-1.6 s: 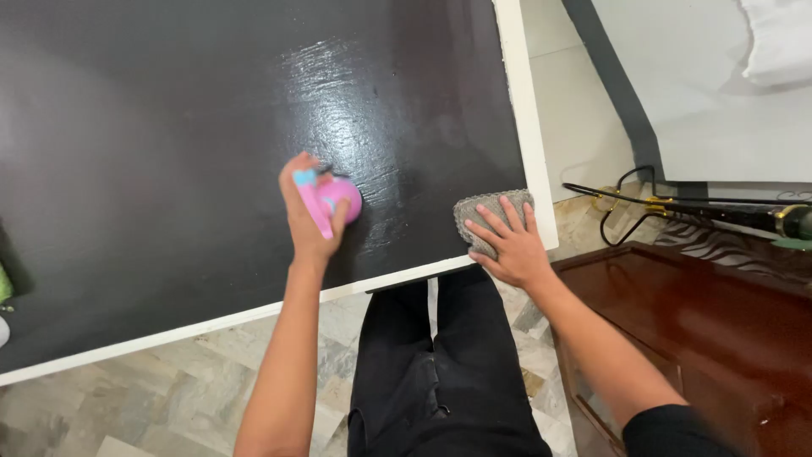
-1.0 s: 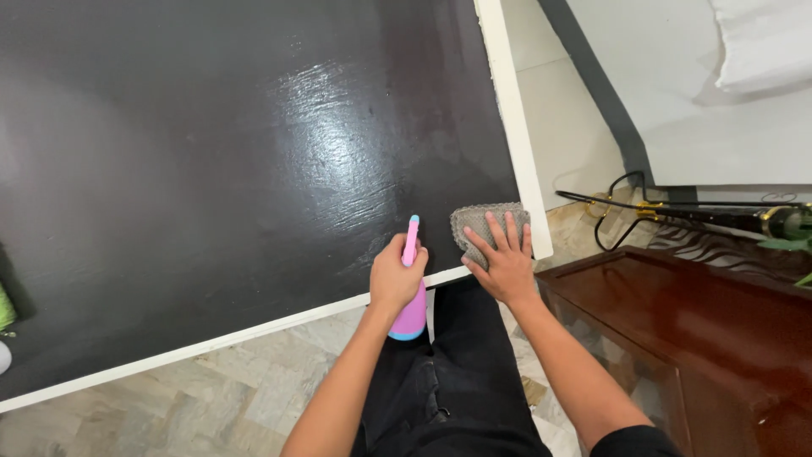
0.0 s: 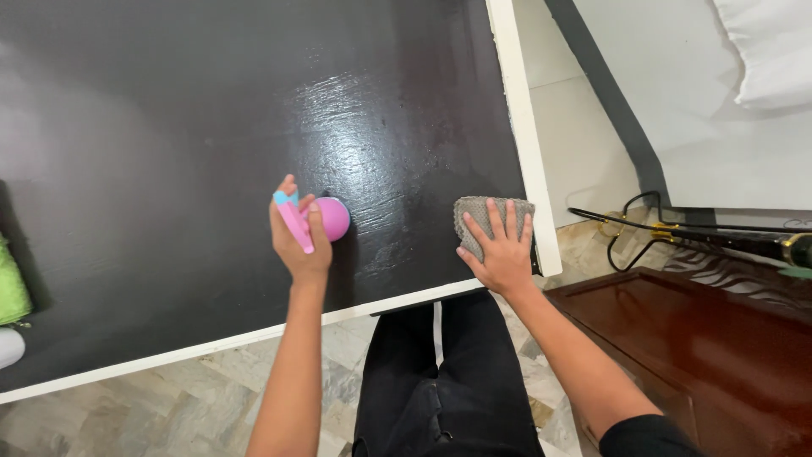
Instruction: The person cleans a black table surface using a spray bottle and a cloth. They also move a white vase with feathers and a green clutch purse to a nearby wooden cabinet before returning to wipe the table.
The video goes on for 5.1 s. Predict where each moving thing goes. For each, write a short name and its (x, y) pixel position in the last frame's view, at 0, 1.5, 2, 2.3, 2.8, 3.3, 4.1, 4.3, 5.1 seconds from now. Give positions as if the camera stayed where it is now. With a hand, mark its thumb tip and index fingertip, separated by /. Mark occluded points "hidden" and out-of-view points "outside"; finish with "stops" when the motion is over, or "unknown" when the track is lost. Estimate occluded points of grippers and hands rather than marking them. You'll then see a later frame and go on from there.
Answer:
pink spray bottle: (315, 221) (414, 186) (414, 186) (414, 186) (414, 186) (414, 186) (414, 186) (414, 186) (432, 171)
gray cleaning cloth: (492, 228) outside (424, 63) (453, 171) (492, 245) (476, 160) outside outside (477, 242)
left hand: (312, 201)/(293, 187) (432, 165)/(361, 146) (389, 117)/(335, 94) (449, 183)/(454, 168) (404, 251)/(356, 210) (363, 150)/(345, 119) (386, 114)/(360, 88) (388, 111)/(363, 84) (452, 181)/(415, 124)
right hand: (456, 249)/(463, 216) outside (399, 89)/(389, 66) (429, 198)/(420, 168) (464, 265)/(460, 239) (444, 173)/(440, 145) outside (423, 16)/outside (451, 263)/(445, 240)

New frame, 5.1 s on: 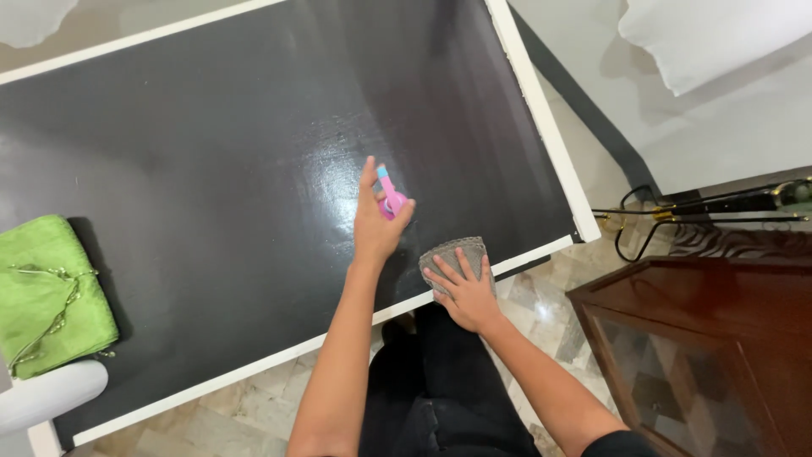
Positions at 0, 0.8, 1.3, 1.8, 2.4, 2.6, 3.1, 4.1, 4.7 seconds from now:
pink spray bottle: (392, 199) (320, 193) (314, 149) (314, 149) (314, 149) (314, 149) (314, 149) (314, 149) (318, 246)
gray cleaning cloth: (455, 267) (410, 135) (376, 23) (361, 97) (435, 240) (438, 245) (428, 163) (396, 93) (425, 287)
left hand: (414, 206)/(368, 160) (317, 200)/(291, 175) (298, 210)/(272, 203) (288, 205)/(259, 197) (337, 254)/(320, 227) (330, 246)/(313, 217) (320, 168)/(302, 149) (333, 170)/(312, 140) (343, 249)/(317, 237)
right hand: (436, 294)/(424, 272) (384, 149)/(374, 128) (344, 27)/(340, 6) (339, 120)/(327, 105) (414, 264)/(402, 244) (416, 266)/(405, 244) (400, 175)/(391, 154) (375, 119)/(362, 101) (402, 313)/(392, 290)

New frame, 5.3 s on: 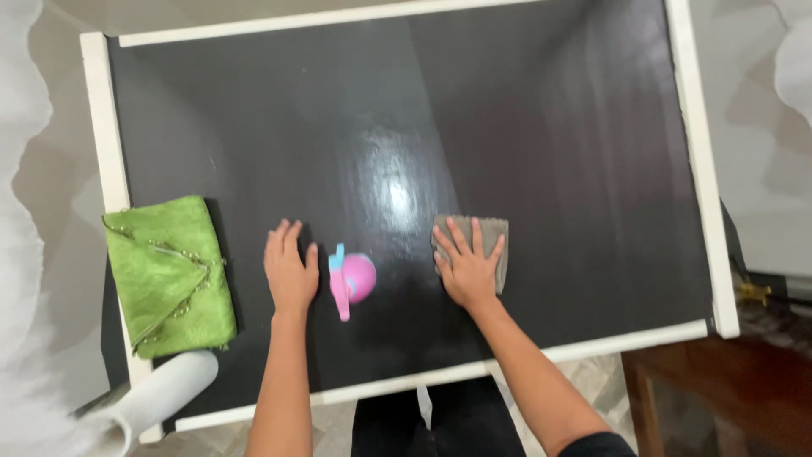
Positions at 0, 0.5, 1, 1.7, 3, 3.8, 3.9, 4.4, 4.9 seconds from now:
pink spray bottle: (351, 278) (351, 278) (351, 278) (351, 278) (351, 278) (312, 385) (318, 397) (383, 427) (359, 415)
gray cleaning cloth: (471, 253) (444, 63) (423, 115) (457, 349) (425, 123) (440, 428) (450, 433) (470, 445) (467, 445)
left hand: (314, 250)/(298, 223) (326, 206)/(307, 182) (328, 191)/(308, 165) (334, 273)/(319, 242) (327, 267)/(318, 251) (323, 366)/(315, 333) (329, 372)/(313, 326) (406, 370)/(398, 364) (362, 357)/(356, 352)
right hand: (437, 257)/(433, 230) (408, 65)/(409, 41) (392, 134)/(382, 109) (422, 369)/(416, 341) (391, 143)/(391, 113) (453, 414)/(450, 405) (468, 417)/(461, 410) (500, 427)/(481, 420) (496, 423)/(476, 418)

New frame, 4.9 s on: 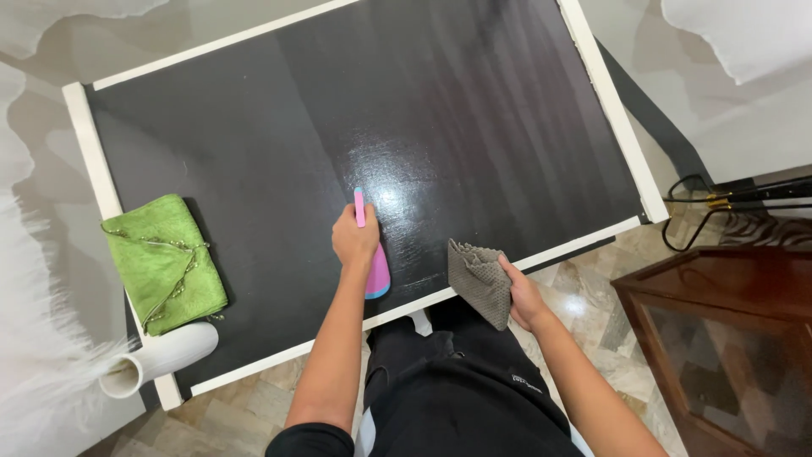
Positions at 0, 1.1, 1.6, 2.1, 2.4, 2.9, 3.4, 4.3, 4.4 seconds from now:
pink spray bottle: (373, 256) (384, 299) (364, 261) (347, 186) (343, 169) (307, 156) (321, 219) stops
gray cleaning cloth: (480, 282) (500, 256) (498, 259) (503, 265) (502, 269) (462, 230) (492, 208) (451, 236) (439, 237)
left hand: (368, 206)/(365, 212) (411, 273)/(398, 277) (373, 219)/(366, 227) (354, 139)/(348, 152) (337, 140)/(331, 149) (303, 164)/(283, 152) (412, 238)/(397, 230) (437, 205)/(444, 199) (403, 206)/(411, 199)
right hand: (502, 254)/(485, 260) (533, 232)/(509, 232) (531, 232)/(505, 233) (538, 239)/(512, 240) (535, 243)/(513, 245) (439, 255)/(436, 229) (550, 180)/(512, 170) (494, 222)/(459, 212) (471, 236)/(460, 210)

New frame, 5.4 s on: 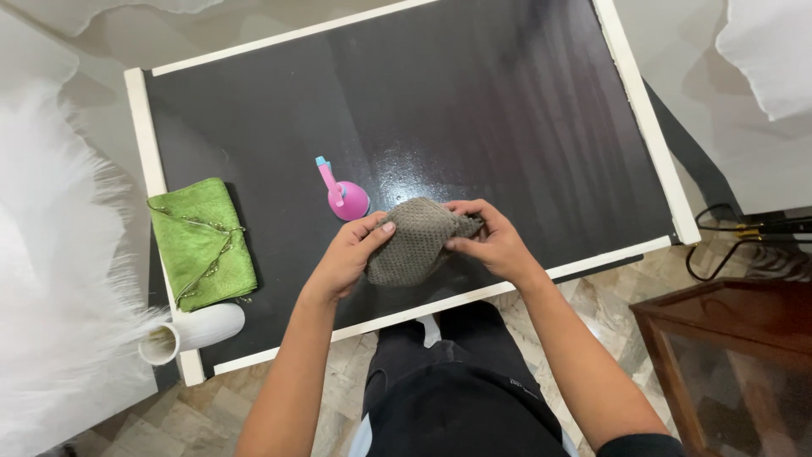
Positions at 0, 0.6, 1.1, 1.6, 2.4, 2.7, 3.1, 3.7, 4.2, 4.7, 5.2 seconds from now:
gray cleaning cloth: (414, 241) (427, 241) (449, 268) (449, 241) (417, 241) (439, 263) (494, 233) (468, 172) outside outside (448, 167)
left hand: (393, 224)/(402, 226) (394, 222)/(389, 196) (421, 252)/(438, 257) (453, 250)/(427, 229) (403, 221)/(424, 219) (408, 224)/(419, 222) (396, 237)/(389, 233) (271, 145)/(259, 148) (294, 193)/(286, 188) (293, 191)/(282, 184) (291, 174)/(275, 168)
right hand: (444, 247)/(455, 216) (473, 207)/(484, 183) (452, 256)/(448, 244) (464, 250)/(475, 215) (423, 260)/(425, 235) (434, 269)/(429, 248) (463, 257)/(482, 229) (439, 182)/(443, 156) (409, 6)/outside outside (442, 177)/(445, 167)

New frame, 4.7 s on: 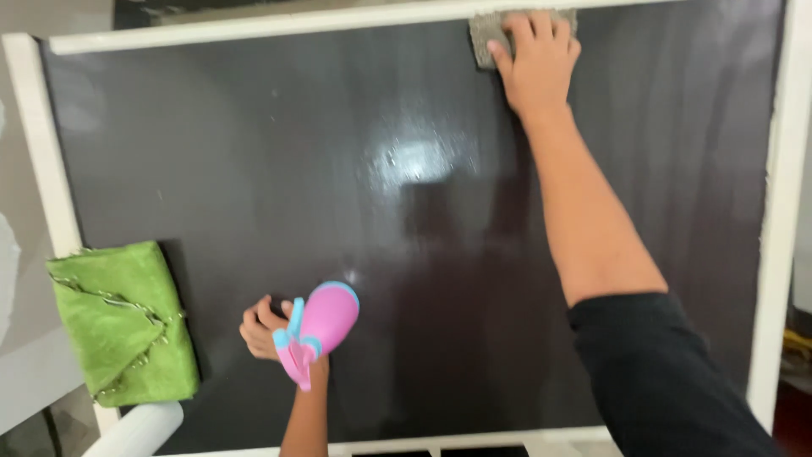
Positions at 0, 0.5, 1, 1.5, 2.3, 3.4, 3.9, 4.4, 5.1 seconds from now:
gray cleaning cloth: (520, 38) (492, 311) (504, 355) (542, 63) (519, 391) (471, 59) (486, 273) (509, 456) (450, 73)
left hand: (285, 307)/(271, 301) (286, 282)/(264, 280) (276, 298)/(257, 295) (300, 303)/(282, 297) (324, 294)/(298, 290) (355, 356)/(331, 344) (359, 341)/(336, 326) (366, 336)/(339, 325) (371, 354)/(344, 341)
right hand: (494, 44)/(507, 27) (482, 323)/(488, 308) (483, 359)/(495, 339) (523, 69)/(536, 39) (496, 401)/(501, 377) (443, 59)/(480, 29) (457, 301)/(481, 263) outside/(498, 450) (436, 86)/(441, 70)

